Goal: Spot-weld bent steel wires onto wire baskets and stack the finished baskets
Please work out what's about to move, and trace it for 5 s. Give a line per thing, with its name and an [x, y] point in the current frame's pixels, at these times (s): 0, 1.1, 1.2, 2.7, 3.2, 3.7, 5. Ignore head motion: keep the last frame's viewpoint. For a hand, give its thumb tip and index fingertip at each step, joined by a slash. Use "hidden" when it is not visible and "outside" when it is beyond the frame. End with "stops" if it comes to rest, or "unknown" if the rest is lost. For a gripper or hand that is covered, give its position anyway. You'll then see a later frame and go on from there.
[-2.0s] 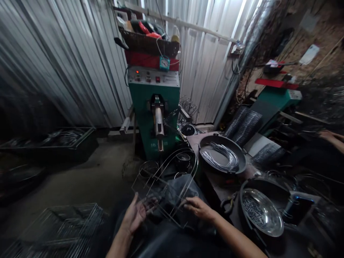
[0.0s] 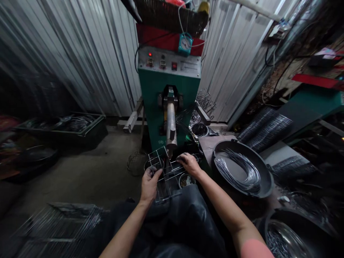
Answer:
wire basket with arched handle: [166, 173] [166, 172] [166, 172] [164, 168] [164, 168] [162, 171] [171, 243]
left hand: [162, 169]/[157, 170] [163, 165]/[157, 167] [163, 164]/[157, 167] [160, 158]/[154, 160] [161, 159]/[155, 160] [157, 168]/[151, 168] [157, 172]/[158, 163]
right hand: [177, 160]/[176, 159] [176, 157]/[175, 157] [177, 158]/[176, 156] [173, 158]/[174, 156] [173, 158]/[174, 156] [174, 168]/[174, 164] [184, 163]/[181, 160]

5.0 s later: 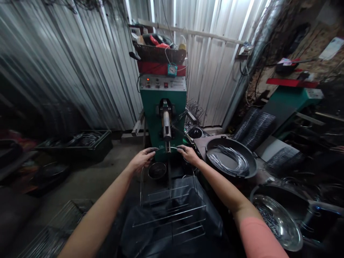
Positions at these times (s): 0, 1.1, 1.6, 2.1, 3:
wire basket with arched handle: [171, 202] [170, 199] [172, 197] [173, 195] [171, 197]
left hand: [158, 153]/[158, 150] [161, 155]/[164, 155] stops

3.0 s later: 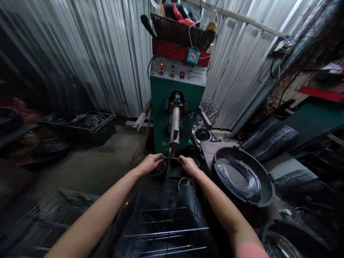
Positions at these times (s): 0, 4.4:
wire basket with arched handle: [167, 219] [156, 212]
left hand: [163, 160]/[165, 161] [150, 225]/[139, 219]
right hand: [178, 161]/[178, 162] [216, 201]/[214, 202]

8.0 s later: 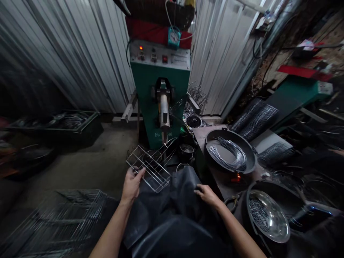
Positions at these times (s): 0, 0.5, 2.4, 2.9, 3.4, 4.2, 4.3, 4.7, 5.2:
wire basket with arched handle: [150, 167] [162, 195] [152, 184] [153, 185] [151, 186] [154, 181] [153, 180] [150, 173] [149, 166]
left hand: [146, 169]/[140, 168] [138, 188]/[141, 191] [149, 190]/[140, 189] [147, 187]/[141, 190] [143, 191]/[137, 194] [147, 186]/[140, 186] [147, 185]/[140, 185] [144, 176]/[139, 178] [144, 167]/[139, 170]
right hand: [195, 191]/[194, 193] [197, 202]/[193, 197] [262, 217]/[259, 214] unknown

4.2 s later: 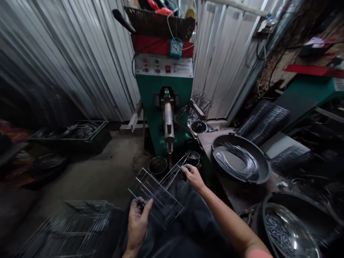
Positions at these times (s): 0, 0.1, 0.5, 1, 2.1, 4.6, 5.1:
wire basket with arched handle: [158, 195] [158, 194] [155, 185] [154, 178] [150, 175] hidden hidden
rectangular wire basket: [83, 217] [83, 217] [83, 217] [83, 217] [83, 217] [79, 220] [140, 172]
left hand: [151, 200]/[144, 200] [151, 199]/[145, 198] [148, 189]/[143, 190] [148, 179]/[143, 181] [147, 176]/[142, 179] [69, 239]/[65, 248] [85, 224]/[103, 212]
right hand: [180, 166]/[182, 173] [179, 165]/[181, 172] [176, 159]/[176, 165] [173, 154]/[174, 159] [167, 183]/[166, 187] unknown

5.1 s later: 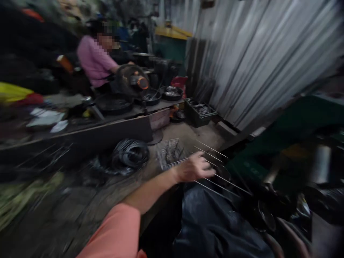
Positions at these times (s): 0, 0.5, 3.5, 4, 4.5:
rectangular wire basket: [220, 172] [255, 213] hidden hidden [234, 212]
left hand: [205, 173]/[212, 177] [239, 196]/[236, 190] unknown
right hand: [264, 239]/[269, 224] [287, 254]/[279, 245] outside unknown

